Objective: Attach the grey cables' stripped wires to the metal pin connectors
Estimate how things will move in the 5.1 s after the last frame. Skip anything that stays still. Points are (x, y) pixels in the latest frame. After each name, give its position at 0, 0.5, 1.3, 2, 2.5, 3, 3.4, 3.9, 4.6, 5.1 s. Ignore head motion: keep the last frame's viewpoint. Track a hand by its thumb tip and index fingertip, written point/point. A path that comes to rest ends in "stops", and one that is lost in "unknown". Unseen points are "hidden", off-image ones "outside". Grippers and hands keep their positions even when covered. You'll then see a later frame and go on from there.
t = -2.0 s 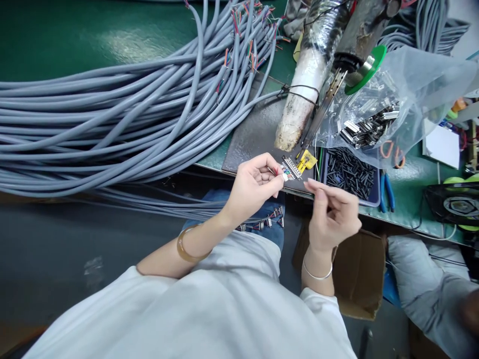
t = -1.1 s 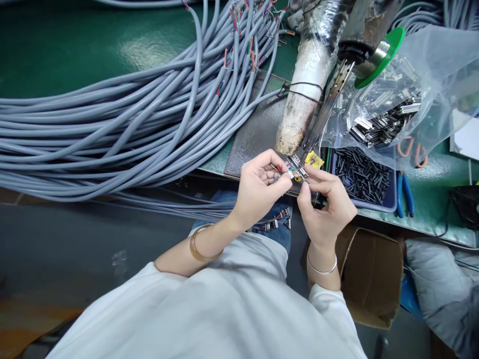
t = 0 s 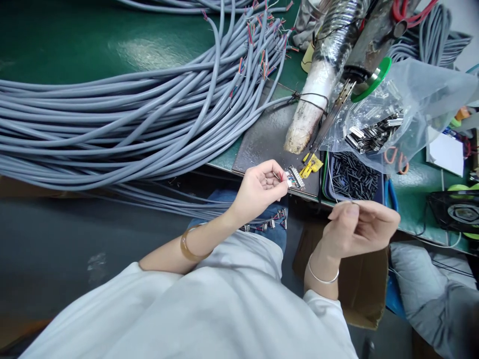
grey cable with stripped wires: (278, 181) (282, 174) (285, 173) (287, 171) (289, 180) (284, 196) (280, 206) (285, 199) (278, 182) (280, 176)
metal pin connector: (296, 177) (300, 169) (302, 167) (304, 164) (307, 179) (309, 201) (304, 198) (302, 195) (298, 172) (300, 164)
thin silver solder wire: (332, 182) (325, 154) (323, 151) (323, 149) (319, 174) (328, 172) (324, 173) (319, 174) (325, 158) (319, 151)
left hand: (294, 187)/(283, 183) (296, 179)/(289, 177) (301, 175)/(292, 174) (302, 174)/(294, 173) (303, 184)/(292, 182) (299, 199)/(293, 196) (292, 205)/(297, 211) (303, 201)/(292, 197) (296, 180)/(291, 181) (296, 172)/(294, 175)
right hand: (344, 201)/(355, 199) (305, 186)/(306, 190) (307, 185)/(308, 188) (306, 181)/(308, 182) (314, 202)/(319, 204) (313, 198)/(319, 205) (313, 195)/(315, 199) (311, 199)/(308, 197) (305, 189)/(307, 192) (306, 180)/(308, 182)

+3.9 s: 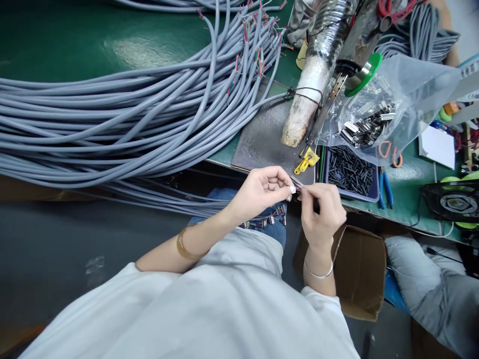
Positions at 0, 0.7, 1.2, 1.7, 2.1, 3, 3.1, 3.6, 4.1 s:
grey cable with stripped wires: (283, 191) (276, 175) (278, 169) (278, 169) (278, 169) (274, 217) (272, 222) (280, 186) (282, 189)
metal pin connector: (299, 186) (296, 165) (297, 157) (298, 158) (299, 158) (300, 215) (300, 223) (306, 184) (301, 193)
thin silver solder wire: (316, 167) (321, 151) (315, 144) (316, 143) (315, 144) (347, 156) (350, 158) (346, 152) (325, 166)
left hand: (301, 192)/(290, 189) (294, 173)/(289, 174) (294, 166)/(291, 168) (293, 167)/(291, 169) (294, 167)/(294, 169) (284, 222)/(290, 217) (278, 226)/(283, 223) (301, 184)/(294, 181) (299, 191)/(293, 190)
right hand: (309, 191)/(305, 189) (302, 182)/(304, 184) (303, 173)/(305, 174) (302, 173)/(304, 178) (302, 170)/(303, 173) unknown

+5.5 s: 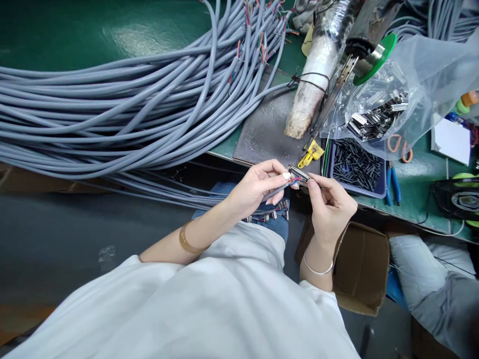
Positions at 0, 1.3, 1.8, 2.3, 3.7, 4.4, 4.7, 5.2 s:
grey cable with stripped wires: (278, 188) (281, 173) (278, 168) (286, 164) (283, 170) (283, 175) (280, 173) (278, 165)
metal pin connector: (299, 175) (299, 162) (300, 153) (304, 158) (301, 162) (301, 166) (300, 164) (301, 152)
thin silver solder wire: (326, 155) (326, 155) (325, 142) (319, 143) (321, 145) (321, 148) (322, 147) (322, 140)
left hand: (295, 178)/(285, 181) (298, 173)/(287, 173) (295, 167)/(295, 168) (300, 167)/(292, 162) (299, 172)/(296, 166) (296, 177)/(292, 178) (297, 179)/(291, 177) (290, 164)/(295, 166)
right hand: (311, 181)/(307, 176) (330, 183)/(337, 173) (305, 173)/(309, 177) (307, 170)/(310, 174) (309, 173)/(312, 179) (311, 174)/(315, 182) (307, 175)/(310, 181) (306, 170)/(307, 176)

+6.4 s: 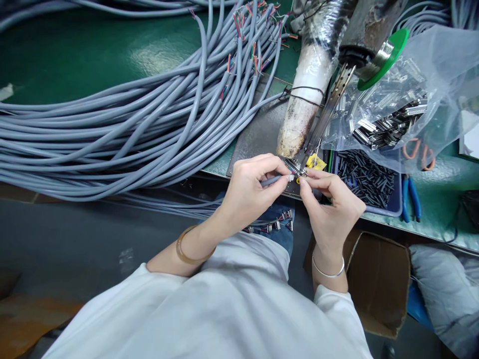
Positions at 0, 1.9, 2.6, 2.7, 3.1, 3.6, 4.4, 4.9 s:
grey cable with stripped wires: (272, 181) (261, 221) (234, 233) (234, 233) (234, 233) hidden hidden hidden
metal pin connector: (296, 168) (278, 232) (277, 233) (277, 233) (277, 233) hidden hidden hidden
grey cable with stripped wires: hidden hidden (129, 118) (98, 109) outside hidden (275, 197) (280, 201)
metal pin connector: hidden hidden hidden hidden hidden hidden (327, 202) (330, 187)
thin silver solder wire: (317, 152) (371, 217) (348, 206) (352, 205) (397, 131) hidden hidden hidden
left hand: (288, 177)/(291, 182) (276, 225)/(279, 230) (132, 131)/(130, 124) (104, 125)/(99, 119) (76, 89)/(67, 88) unknown
right hand: (303, 181)/(303, 185) (361, 286)/(377, 290) (321, 238)/(326, 251) (325, 234)/(329, 246) (401, 140)/(407, 139) (367, 135)/(372, 140) (343, 205)/(350, 214) (327, 202)/(325, 201)

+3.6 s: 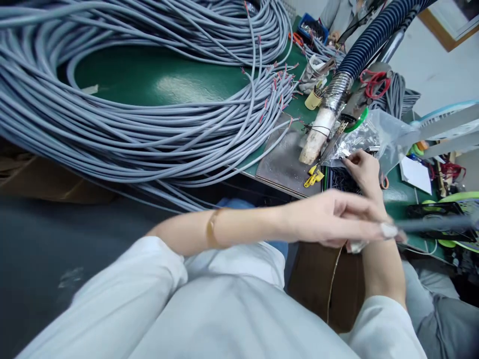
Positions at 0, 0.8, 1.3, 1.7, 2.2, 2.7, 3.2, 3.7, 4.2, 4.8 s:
grey cable with stripped wires: (397, 227) (293, 192) (297, 195) (298, 203) (298, 205) (297, 202) (289, 194) (293, 195) (292, 189) (297, 180)
metal pin connector: hidden (330, 195) (331, 186) (309, 187) (304, 190) (307, 188) (321, 190) (314, 187) (313, 188) (313, 180)
left hand: (401, 234)/(405, 239) (306, 193)/(303, 193) (312, 196)/(305, 195) (307, 199)/(302, 212) (308, 203)/(302, 216) (310, 206)/(299, 202) (301, 193)/(294, 196) (302, 198)/(297, 201) (305, 189)/(297, 191) (311, 179)/(301, 184)
right hand: (347, 160)/(350, 163) (340, 196)/(344, 202) (329, 196)/(328, 195) (313, 197)/(311, 193) (309, 201)/(307, 199) (307, 202)/(307, 202) (324, 203)/(322, 199) (309, 200)/(310, 195) (318, 200)/(318, 201) (313, 191)/(314, 193)

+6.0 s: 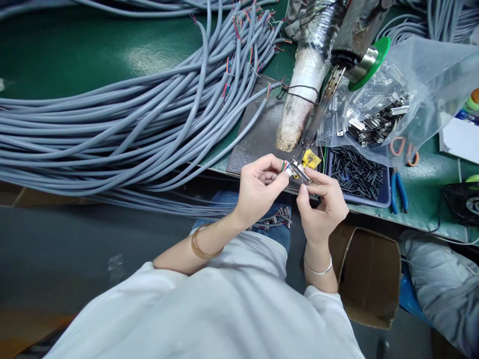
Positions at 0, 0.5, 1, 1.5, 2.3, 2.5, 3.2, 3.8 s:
grey cable with stripped wires: (277, 175) (278, 174) (276, 179) (277, 184) (279, 172) stops
left hand: (297, 171)/(286, 177) (293, 171)/(288, 176) (293, 177)/(288, 178) (294, 185)/(285, 185) (296, 174)/(283, 175) (298, 174)/(284, 175) (299, 175)/(283, 177) (294, 175)/(283, 177)
right hand: (301, 187)/(302, 191) (301, 180)/(300, 182) (300, 186)/(301, 188) (304, 185)/(308, 191) (299, 176)/(301, 182) (299, 179)/(300, 184) (299, 179)/(300, 183) (295, 181)/(297, 183)

